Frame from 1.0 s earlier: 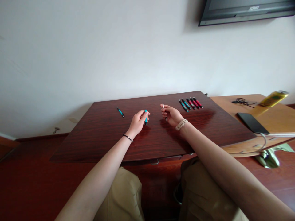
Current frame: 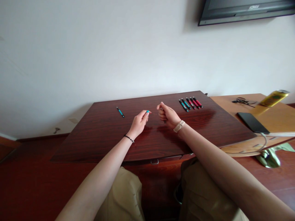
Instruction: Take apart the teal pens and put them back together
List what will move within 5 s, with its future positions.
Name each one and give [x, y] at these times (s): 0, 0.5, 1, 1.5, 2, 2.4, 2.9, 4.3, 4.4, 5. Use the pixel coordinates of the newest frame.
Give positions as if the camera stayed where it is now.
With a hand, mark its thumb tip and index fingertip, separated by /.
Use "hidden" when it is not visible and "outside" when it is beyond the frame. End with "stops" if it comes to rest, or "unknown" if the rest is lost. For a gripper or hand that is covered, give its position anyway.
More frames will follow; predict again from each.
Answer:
teal pen barrel: [147, 114] [147, 114] [147, 114] [148, 116] [149, 120] [149, 118] [148, 121] [147, 122] [147, 119] [146, 116]
black pen grip with silver tip: [165, 121] [163, 124] [163, 125] hidden hidden hidden hidden hidden [155, 112] [155, 108]
thin white ink refill: [161, 107] [159, 109] [160, 110] [154, 114] hidden hidden hidden hidden hidden hidden
left hand: [148, 113]/[151, 114] [148, 113]/[151, 114] [149, 114]/[152, 115] [152, 116]/[153, 115] [153, 120]/[155, 119] [153, 118]/[155, 115] [152, 120]/[155, 118] [152, 119]/[153, 121] [152, 117]/[152, 120] [150, 115]/[152, 117]
right hand: [161, 102]/[159, 109] [158, 107]/[156, 113] [158, 106]/[156, 114] [154, 113]/[155, 116] [153, 115]/[153, 115] [154, 114]/[153, 113] [149, 117]/[148, 110] [147, 119]/[143, 108] [152, 113]/[149, 102] [153, 109]/[152, 111]

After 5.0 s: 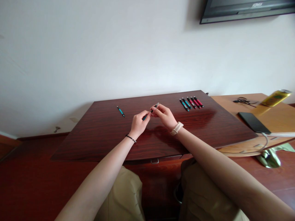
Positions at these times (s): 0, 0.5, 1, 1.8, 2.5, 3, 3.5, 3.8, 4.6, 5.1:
teal pen barrel: [146, 116] [147, 114] [147, 114] [149, 114] [150, 113] [149, 114] [150, 112] [153, 110] [159, 113] [150, 112]
black pen grip with silver tip: [155, 107] [159, 105] [160, 105] [160, 105] [160, 105] [161, 104] [161, 104] [164, 102] stops
left hand: [150, 114]/[152, 116] [150, 114]/[150, 113] [150, 113]/[151, 114] [150, 114]/[152, 114] [149, 113]/[151, 116] [151, 115]/[153, 113] [148, 114]/[146, 112] [150, 112]/[151, 110] [157, 123]/[161, 116] [147, 115]/[147, 111]
right hand: [153, 108]/[152, 110] [158, 104]/[156, 106] [158, 104]/[156, 105] [157, 105]/[156, 107] [157, 105]/[156, 106] [158, 104]/[157, 106] [159, 103]/[158, 105] [162, 100]/[161, 103] [164, 100]/[164, 103] [161, 102]/[160, 104]

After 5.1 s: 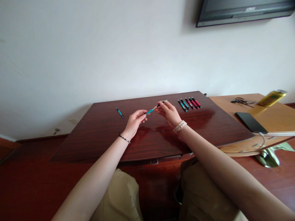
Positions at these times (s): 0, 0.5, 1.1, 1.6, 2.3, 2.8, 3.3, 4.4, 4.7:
black pen grip with silver tip: [163, 103] [160, 104] [158, 104] [157, 105] [164, 105] [163, 106] hidden [161, 112] [160, 112]
thin white ink refill: [155, 107] [154, 109] [152, 110] [152, 111] hidden hidden hidden [155, 113] [156, 113]
left hand: [146, 116]/[147, 112] [147, 118]/[148, 120] [145, 119]/[147, 117] [145, 119]/[146, 117] [145, 116]/[145, 113] [144, 115]/[144, 112] [150, 117]/[151, 114] [149, 116]/[151, 114] [152, 117]/[154, 115]
right hand: [160, 103]/[159, 105] [158, 104]/[156, 105] [156, 106]/[154, 105] [155, 107]/[154, 107] [161, 102]/[162, 105] [161, 104]/[161, 106] [154, 110]/[153, 111] [159, 111]/[160, 111] [161, 111]/[161, 110]

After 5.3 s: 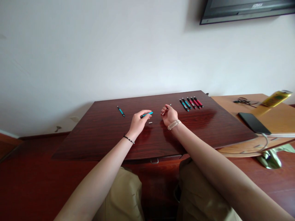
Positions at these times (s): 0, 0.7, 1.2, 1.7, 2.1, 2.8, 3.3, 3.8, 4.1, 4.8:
teal pen barrel: [147, 115] [138, 118] [139, 118] [144, 119] stops
black pen grip with silver tip: [168, 108] [151, 118] [152, 111] [155, 108] [153, 107] [154, 107] [152, 110] [154, 114] [152, 114] [155, 111]
small metal pen spring: [150, 123] [148, 119] [146, 116] [149, 113] [147, 113] hidden hidden hidden hidden hidden
left hand: [150, 115]/[152, 113] [141, 118]/[143, 116] [143, 118]/[144, 116] [146, 119]/[148, 116] [147, 118]/[149, 115] [145, 114]/[146, 115] [146, 116]/[147, 118] [148, 116]/[149, 117] [150, 118]/[151, 119] [147, 117]/[148, 118]
right hand: [166, 106]/[167, 106] [149, 122]/[149, 122] [149, 114]/[149, 114] [151, 111]/[152, 112] [149, 111]/[150, 111] [147, 111]/[148, 111] [146, 114]/[147, 115] [151, 116]/[152, 115] [149, 117]/[152, 117] [150, 112]/[153, 114]

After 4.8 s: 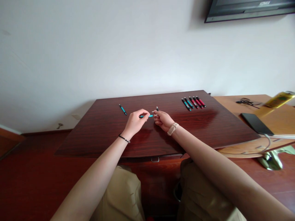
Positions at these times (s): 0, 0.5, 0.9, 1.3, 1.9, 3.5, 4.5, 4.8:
teal pen barrel: [146, 116] [148, 115] [148, 115] [147, 114] [144, 112] [136, 112] [143, 112] [142, 112]
black pen grip with silver tip: [157, 109] [156, 107] [156, 107] [156, 107] [154, 107] [149, 120] [158, 107] [158, 107]
left hand: [150, 115]/[150, 117] [154, 115]/[153, 115] [152, 115]/[152, 116] [151, 114]/[152, 115] [148, 112]/[148, 113] [142, 111]/[142, 111] [149, 112]/[148, 113] [149, 112]/[148, 113]
right hand: [152, 111]/[155, 113] [151, 109]/[155, 112] [150, 108]/[154, 112] [151, 108]/[154, 112] [150, 109]/[152, 112] [148, 124]/[149, 123] [151, 110]/[152, 110] [151, 111]/[151, 110]

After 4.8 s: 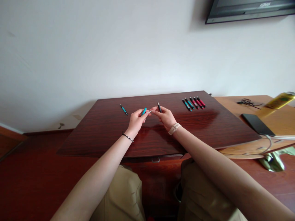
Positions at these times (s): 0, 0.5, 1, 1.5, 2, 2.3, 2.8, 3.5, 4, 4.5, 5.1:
teal pen barrel: [143, 112] [144, 112] [147, 112] [149, 113] [149, 113] [153, 116] [156, 118] [154, 114] [148, 115] [142, 116] [146, 118]
black pen grip with silver tip: [159, 107] [158, 107] [162, 104] [160, 106] [165, 102] [168, 103] [168, 103] [159, 106] [155, 109] [152, 111] [155, 116]
left hand: [149, 112]/[149, 113] [150, 112]/[148, 113] [150, 114]/[150, 114] [150, 114]/[151, 115] [151, 114]/[152, 115] [155, 117]/[156, 120] [158, 118]/[158, 121] [155, 115]/[155, 119] [152, 114]/[154, 113] [148, 115]/[149, 116] [149, 118]/[151, 118]
right hand: [152, 111]/[152, 110] [152, 111]/[152, 110] [154, 108]/[156, 107] [153, 109]/[155, 109] [162, 100]/[162, 108] [167, 96]/[167, 104] [170, 96]/[166, 106] [156, 105]/[151, 108] [150, 109]/[146, 111] [151, 113]/[151, 112] [156, 119]/[155, 115]

